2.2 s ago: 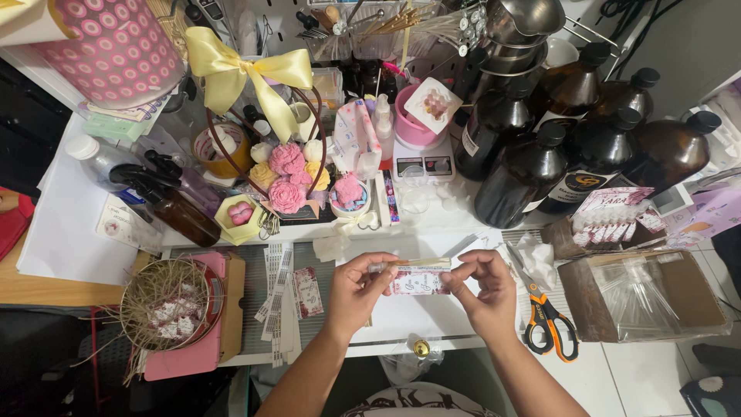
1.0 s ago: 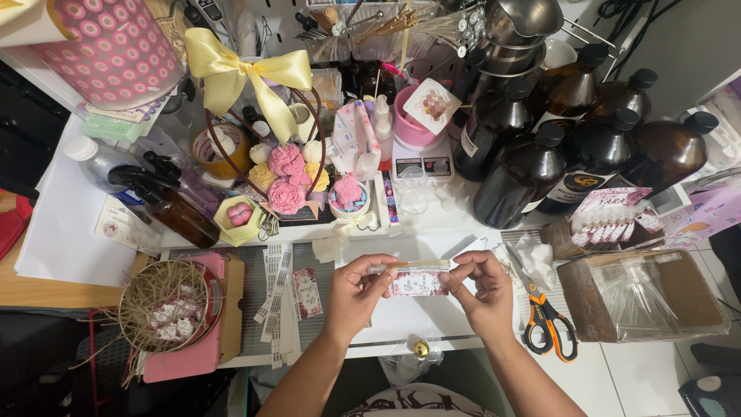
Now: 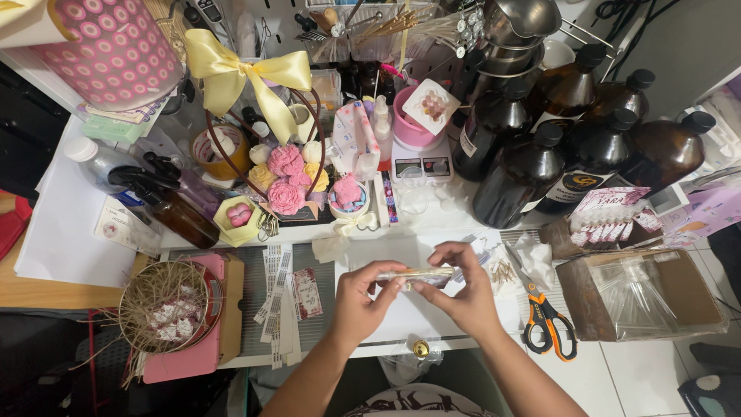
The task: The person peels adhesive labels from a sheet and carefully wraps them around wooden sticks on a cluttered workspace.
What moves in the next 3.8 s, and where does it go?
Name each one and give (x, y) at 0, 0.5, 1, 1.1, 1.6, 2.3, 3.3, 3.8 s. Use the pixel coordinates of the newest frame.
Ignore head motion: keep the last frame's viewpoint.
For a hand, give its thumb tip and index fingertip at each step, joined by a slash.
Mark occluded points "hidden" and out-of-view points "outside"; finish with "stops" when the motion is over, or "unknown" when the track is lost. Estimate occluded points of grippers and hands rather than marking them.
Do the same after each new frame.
right hand: (419, 288)/(437, 256) (415, 283)/(424, 272) (433, 277)/(437, 270) (435, 277)/(436, 270) (440, 279)/(434, 265) (438, 285)/(431, 259) (442, 284)/(435, 265) (428, 296)/(428, 273)

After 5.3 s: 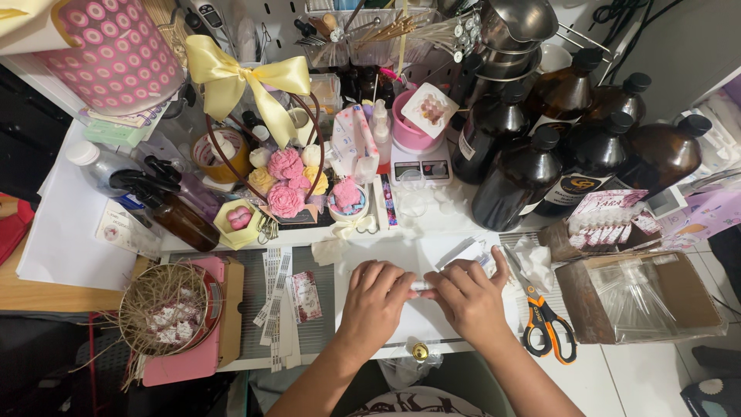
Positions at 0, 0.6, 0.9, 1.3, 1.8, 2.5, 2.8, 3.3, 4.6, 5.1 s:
slim stick with floral label: (420, 284) (417, 286) (417, 287) (416, 279) (407, 281) (409, 281) (410, 281) (411, 283) (412, 300) (411, 302)
left hand: (414, 291)/(412, 278) (412, 290)/(412, 278) (409, 291)/(410, 281) (394, 285)/(396, 274) (395, 286)/(396, 276) (397, 286)/(398, 276) (399, 286)/(400, 278) (407, 302)/(403, 279) (405, 302)/(403, 293) (403, 303)/(403, 298)
right hand: (423, 292)/(430, 276) (420, 295)/(422, 276) (415, 311)/(422, 275) (459, 275)/(448, 269) (484, 253)/(474, 237) (461, 266)/(464, 256) (446, 279)/(444, 253) (427, 297)/(425, 277) (420, 317)/(421, 279) (422, 318)/(423, 293)

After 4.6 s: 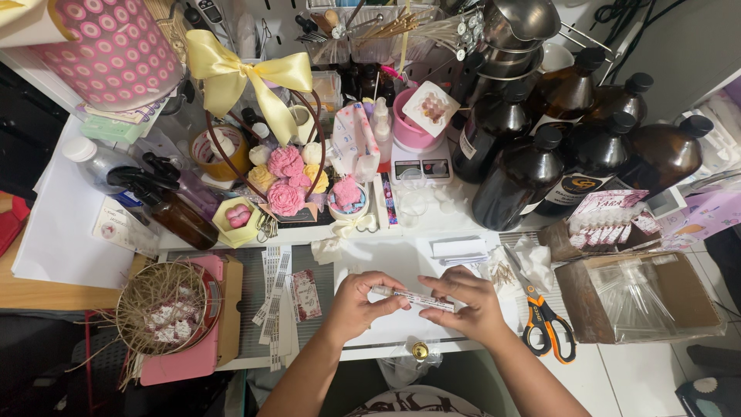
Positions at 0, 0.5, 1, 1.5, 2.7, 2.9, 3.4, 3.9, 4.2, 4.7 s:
slim stick with floral label: (413, 299) (413, 302) (418, 305) (419, 312) (423, 283) (428, 279) (423, 282) stops
left hand: (405, 301)/(404, 292) (404, 302)/(404, 297) (409, 310)/(410, 296) (409, 314)/(407, 302) (409, 295)/(406, 294) (416, 296)/(410, 289) (413, 297)/(410, 291) (403, 297)/(410, 288) (389, 299)/(412, 291) (410, 295)/(412, 292)
right hand: (421, 317)/(422, 279) (423, 317)/(425, 292) (417, 322)/(416, 291) (417, 325)/(405, 296) (423, 296)/(430, 265) (422, 278)/(429, 266) (446, 262)/(423, 262) (405, 286)/(421, 246) (392, 299)/(423, 247) (436, 266)/(423, 262)

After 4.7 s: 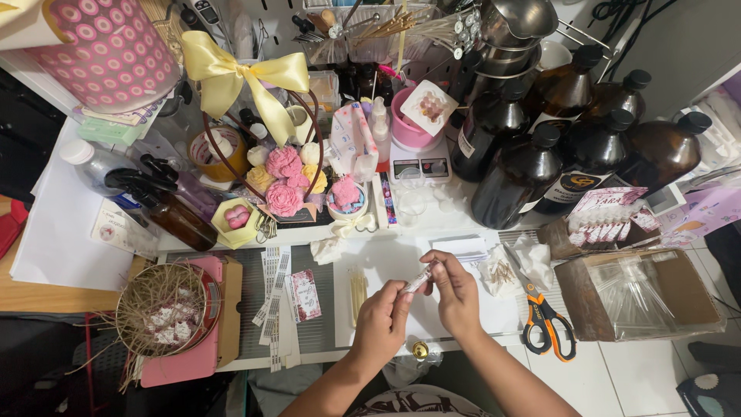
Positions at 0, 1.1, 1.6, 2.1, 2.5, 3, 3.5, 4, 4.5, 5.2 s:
slim stick with floral label: (417, 281) (406, 290) (429, 293) stops
bunch of pale yellow sticks: (359, 295) (359, 295) (359, 295) (359, 295) (341, 296) (364, 288) (370, 289) (356, 274) stops
left hand: (409, 295)/(412, 291) (411, 302)/(404, 289) (422, 308)/(409, 293) (336, 284)/(334, 273) (344, 288)/(345, 271) (350, 276)/(350, 270) (345, 270)/(347, 270) (375, 286)/(372, 283) (391, 297)/(398, 282) (396, 291)/(402, 280)
right hand: (436, 265)/(422, 262) (434, 294)/(428, 285) (430, 310)/(438, 293) (433, 304)/(451, 291) (365, 333)/(346, 308) (373, 335)/(358, 303) (377, 336)/(364, 303) (394, 295)/(395, 286) (408, 282)/(406, 286) (414, 286)/(407, 284)

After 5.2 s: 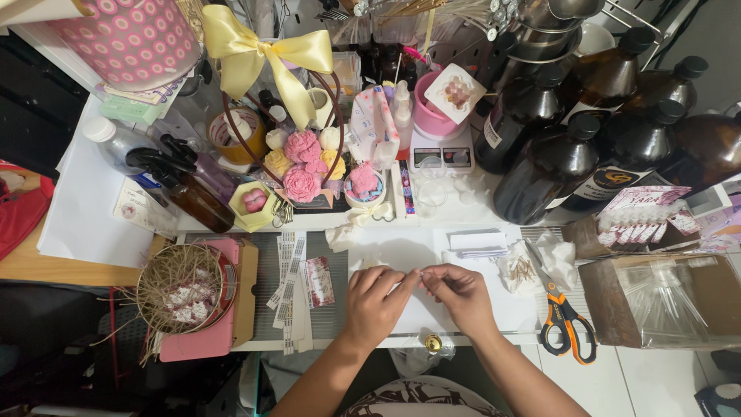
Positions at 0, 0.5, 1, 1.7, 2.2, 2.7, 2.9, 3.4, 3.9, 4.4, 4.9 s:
left hand: (411, 282)/(417, 272) (406, 286)/(415, 272) (411, 285)/(418, 273) (414, 284)/(418, 273) (417, 286)/(421, 278) (408, 284)/(409, 269) (402, 283)/(392, 253) (341, 295)/(324, 263) (175, 316)/(170, 305) (160, 330)/(154, 322) (154, 329)/(151, 319)
right hand: (428, 278)/(421, 276) (426, 280)/(421, 276) (426, 281)/(422, 275) (425, 284)/(422, 277) (429, 281)/(424, 280) (486, 245)/(488, 239) (480, 243)/(475, 234) (354, 295)/(353, 286) (234, 288)/(230, 276) (173, 320)/(138, 293) (174, 297)/(151, 259)

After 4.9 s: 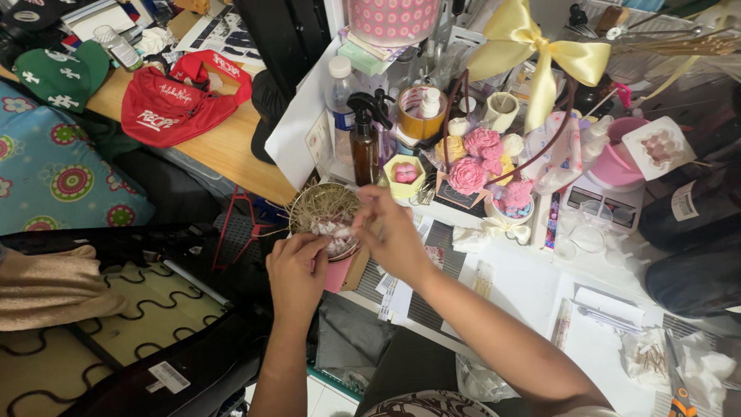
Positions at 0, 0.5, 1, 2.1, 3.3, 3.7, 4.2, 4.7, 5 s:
small white label strip: (364, 220) (499, 301) (583, 323) (622, 342) stops
left hand: (325, 250)/(326, 241) (461, 297)/(473, 285) (567, 327)/(571, 314) (618, 350)/(627, 340) (616, 347)/(626, 339) (616, 345)/(623, 335) (610, 344)/(621, 334) stops
right hand: (357, 233)/(361, 193) (509, 301)/(530, 292) (600, 343)/(605, 336) (625, 354)/(624, 350) (618, 351)/(619, 347) (616, 350)/(619, 345) (612, 349)/(615, 344) stops

